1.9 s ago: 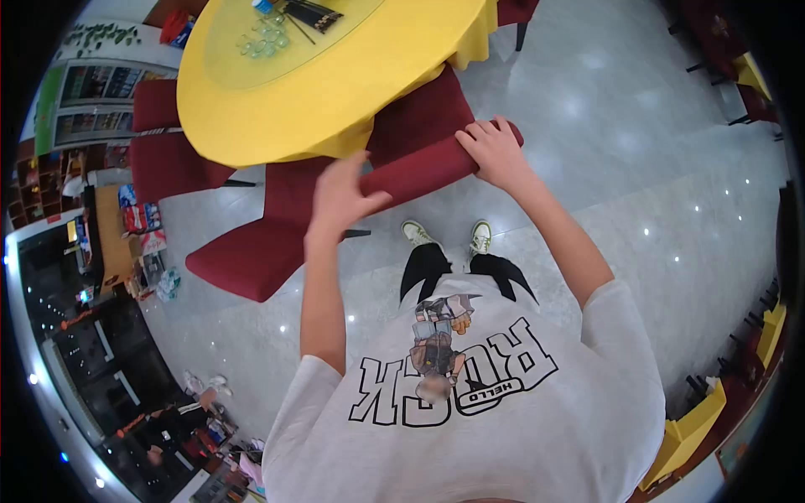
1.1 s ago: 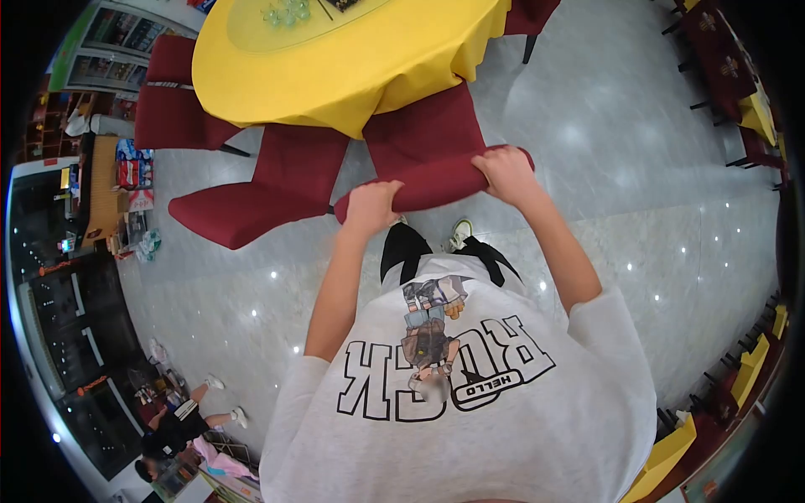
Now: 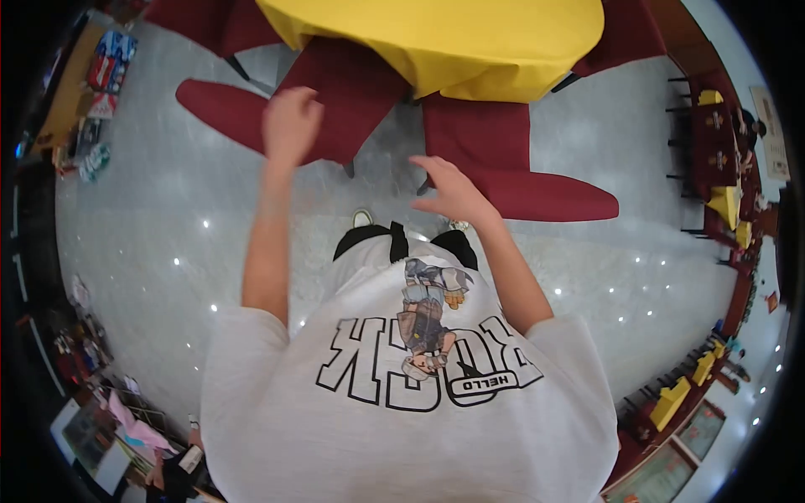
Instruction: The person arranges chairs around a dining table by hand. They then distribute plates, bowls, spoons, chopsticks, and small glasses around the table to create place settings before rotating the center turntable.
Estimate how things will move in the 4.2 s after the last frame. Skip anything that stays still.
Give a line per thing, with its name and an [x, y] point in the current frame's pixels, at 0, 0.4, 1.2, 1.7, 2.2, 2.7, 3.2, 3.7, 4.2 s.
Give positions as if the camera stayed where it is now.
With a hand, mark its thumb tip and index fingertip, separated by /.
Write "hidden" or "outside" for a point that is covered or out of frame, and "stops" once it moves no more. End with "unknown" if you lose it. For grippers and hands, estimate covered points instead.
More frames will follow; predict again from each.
dark red covered chair: [314, 107] [285, 103] [319, 133] [311, 135] [301, 124] [322, 132] [300, 105] stops
dark red covered chair: [214, 23] [214, 23] [214, 23] [214, 23] [214, 23] [214, 23] [214, 23] outside outside
left hand: [316, 104]/[313, 92] [192, 84]/[176, 84] [234, 160]/[216, 160] [235, 187]/[232, 147] [214, 162]/[228, 144] [145, 110]/[149, 104] [109, 78]/[112, 71] [113, 41]/[117, 36] outside
right hand: [416, 204]/[414, 164] [272, 156]/[264, 119] [371, 189]/[353, 159] [312, 187]/[301, 149] [311, 184]/[313, 145] [330, 183]/[339, 146] [139, 23]/[144, 11] outside outside

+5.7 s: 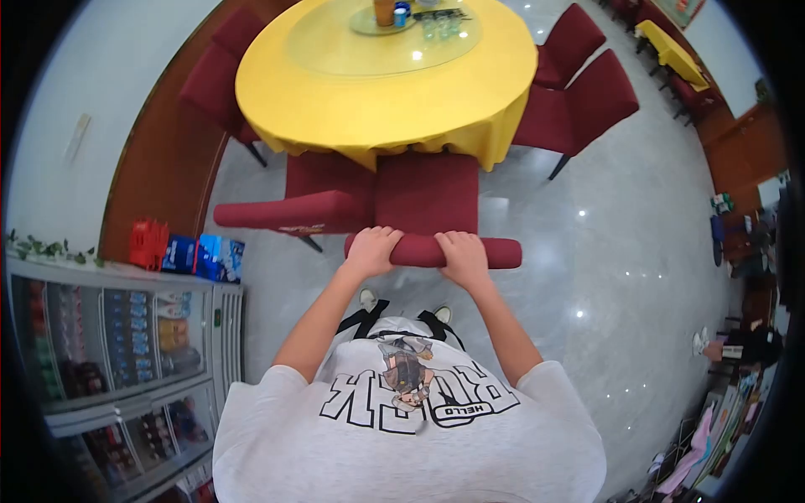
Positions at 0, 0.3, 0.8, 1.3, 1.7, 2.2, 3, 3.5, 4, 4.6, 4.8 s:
dark red covered chair: [430, 216] [427, 215] [401, 213] stops
dark red covered chair: [312, 199] [312, 199] [310, 194] [296, 207] [287, 214] [278, 211] [284, 215] [252, 158] stops
dark red covered chair: [216, 94] [216, 94] [216, 94] [216, 94] [216, 94] [216, 94] [216, 94] [216, 94] [216, 94] [217, 78] [216, 75]
left hand: [393, 262]/[401, 237] [382, 266]/[388, 238] [247, 224]/[247, 201] [242, 230]/[245, 220] [234, 245]/[236, 232] [232, 245]/[237, 226] [188, 181]/[194, 175] [157, 139]/[160, 133] [147, 157]/[147, 153] [185, 64]/[186, 66] [196, 54]/[201, 50]
right hand: [444, 263]/[441, 238] [401, 264]/[400, 234] [304, 219]/[296, 193] [301, 229]/[294, 216] [280, 247]/[273, 226] [283, 251]/[279, 222] [281, 244]/[297, 228] [141, 130]/[143, 127] [163, 96]/[164, 92] [188, 84]/[193, 67] [188, 84]/[196, 67]

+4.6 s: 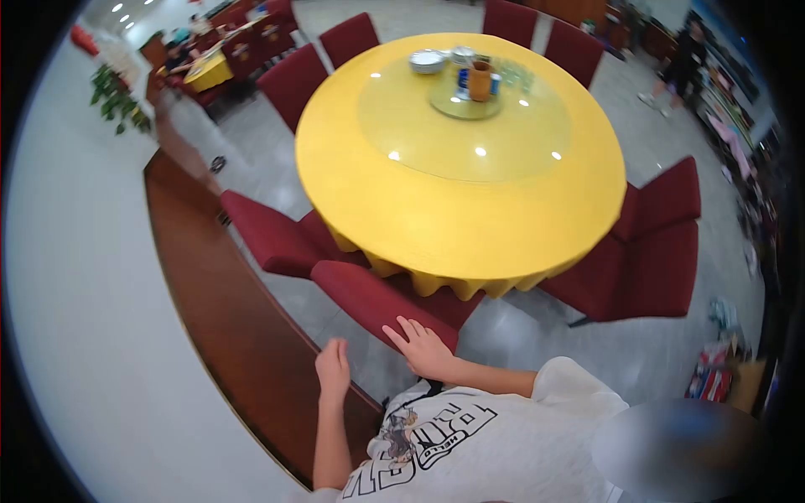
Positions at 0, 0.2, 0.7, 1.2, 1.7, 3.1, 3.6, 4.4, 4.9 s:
dark red covered chair: [396, 308] [399, 303] [396, 301] [401, 308] [388, 330] [355, 306] stops
dark red covered chair: [287, 239] [287, 239] [287, 239] [287, 239] [287, 239] [276, 224] [275, 225] [268, 231] [264, 226]
left hand: [342, 345]/[344, 345] [344, 307]/[353, 290] [324, 298]/[341, 276] [325, 284]/[336, 274] [316, 327]/[325, 318] [226, 214]/[235, 198] [229, 215]/[234, 205] [220, 226]/[230, 214] [215, 218]/[224, 205]
right hand: [411, 355]/[389, 327] [409, 356]/[395, 320] [388, 346]/[401, 320] [398, 344]/[403, 323] [388, 386]/[388, 366] [252, 256]/[262, 231] [253, 257]/[261, 239] [240, 265]/[250, 241] [223, 234]/[229, 213]

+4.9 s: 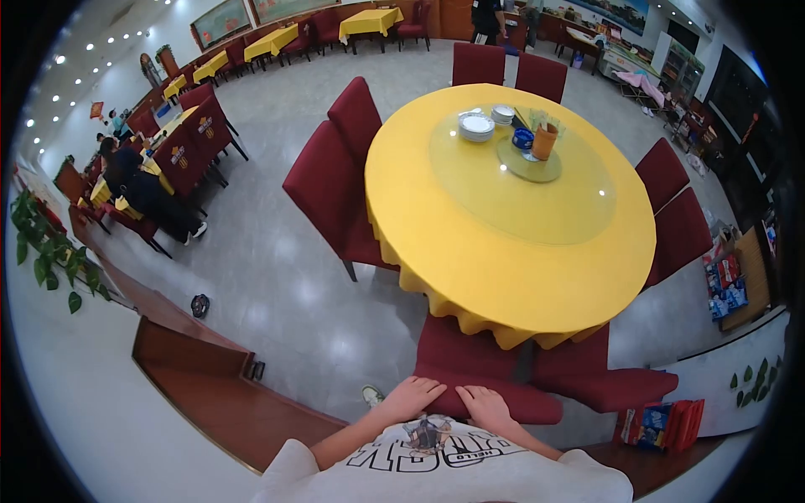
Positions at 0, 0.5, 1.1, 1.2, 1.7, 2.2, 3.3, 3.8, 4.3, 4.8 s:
dark red covered chair: [475, 375] [452, 372] [443, 339] stops
dark red covered chair: [336, 199] [336, 199] [336, 199] [336, 199] [336, 199] [336, 182] [333, 184] [334, 189] [322, 182] [319, 174]
left hand: [429, 409]/[443, 386] [344, 391]/[346, 386] [293, 318]/[292, 313] [287, 291]/[287, 286] [270, 169]/[272, 165] [309, 149]/[313, 145] [310, 140]/[324, 138] [313, 141]/[320, 140] [296, 139]/[302, 137] [296, 131]/[307, 130]
right hand: [467, 418]/[461, 390] [391, 388]/[395, 385] [309, 308]/[313, 305] [301, 280]/[304, 278] [292, 173]/[293, 168] [289, 166]/[307, 148] [294, 160]/[311, 151] [295, 167]/[309, 160] [280, 162]/[291, 156] [287, 146]/[302, 140]

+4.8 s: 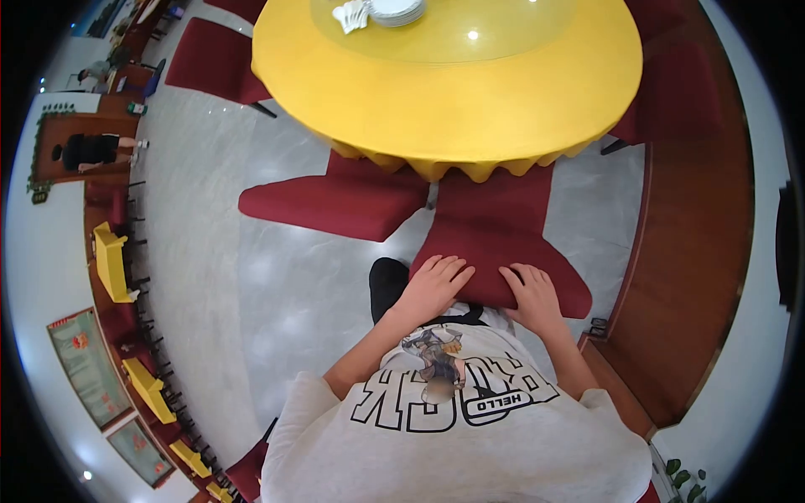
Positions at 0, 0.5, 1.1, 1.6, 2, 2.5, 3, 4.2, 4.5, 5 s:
dark red covered chair: [493, 245] [485, 243] [485, 243] [485, 243] [505, 248] [506, 261] [470, 259] stops
dark red covered chair: [346, 197] [334, 193] [334, 212] [337, 230] [337, 221] [337, 221] [337, 221] [310, 217] [308, 217] [332, 223]
left hand: [454, 300]/[469, 270] [272, 225]/[267, 195] [261, 238]/[263, 227] [284, 277]/[289, 249] [446, 295]/[459, 276] [438, 312]/[446, 302] [376, 304]/[375, 284] [218, 259]/[220, 246] [211, 241]/[220, 236] [213, 170]/[215, 171]
right hand: [509, 306]/[506, 270] [361, 229]/[347, 201] [341, 258]/[335, 248] [338, 294]/[337, 267] [528, 312]/[534, 294] [520, 330]/[520, 322] [468, 347]/[480, 324] [225, 235]/[233, 233] [231, 227]/[235, 227] [251, 211]/[254, 213]

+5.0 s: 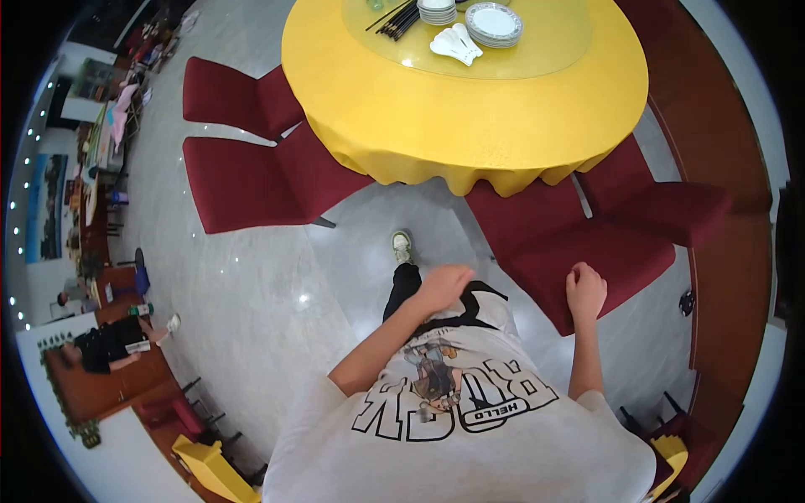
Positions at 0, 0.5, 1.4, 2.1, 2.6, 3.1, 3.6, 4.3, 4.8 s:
white plate with patterned rim: hidden hidden [488, 26] [498, 29] [500, 31] [501, 31] [498, 30] [385, 79] [335, 74]
few white patterned plates: hidden hidden hidden hidden [500, 33] [501, 32] [498, 33] [385, 82] [330, 96]
left hand: [472, 273]/[463, 276] [391, 171]/[394, 167] [464, 23]/[459, 25] [476, 26]/[469, 25] [478, 26]/[468, 26] [487, 22]/[471, 22] [485, 23]/[472, 24] [368, 80]/[364, 80] [319, 65]/[322, 67]
right hand: [577, 270]/[579, 269] [444, 214]/[449, 207] [511, 25]/[516, 31] [518, 33]/[519, 36] [519, 35]/[521, 38] [519, 35]/[520, 39] [520, 41]/[536, 36] [398, 78]/[403, 76] [339, 87]/[347, 84]

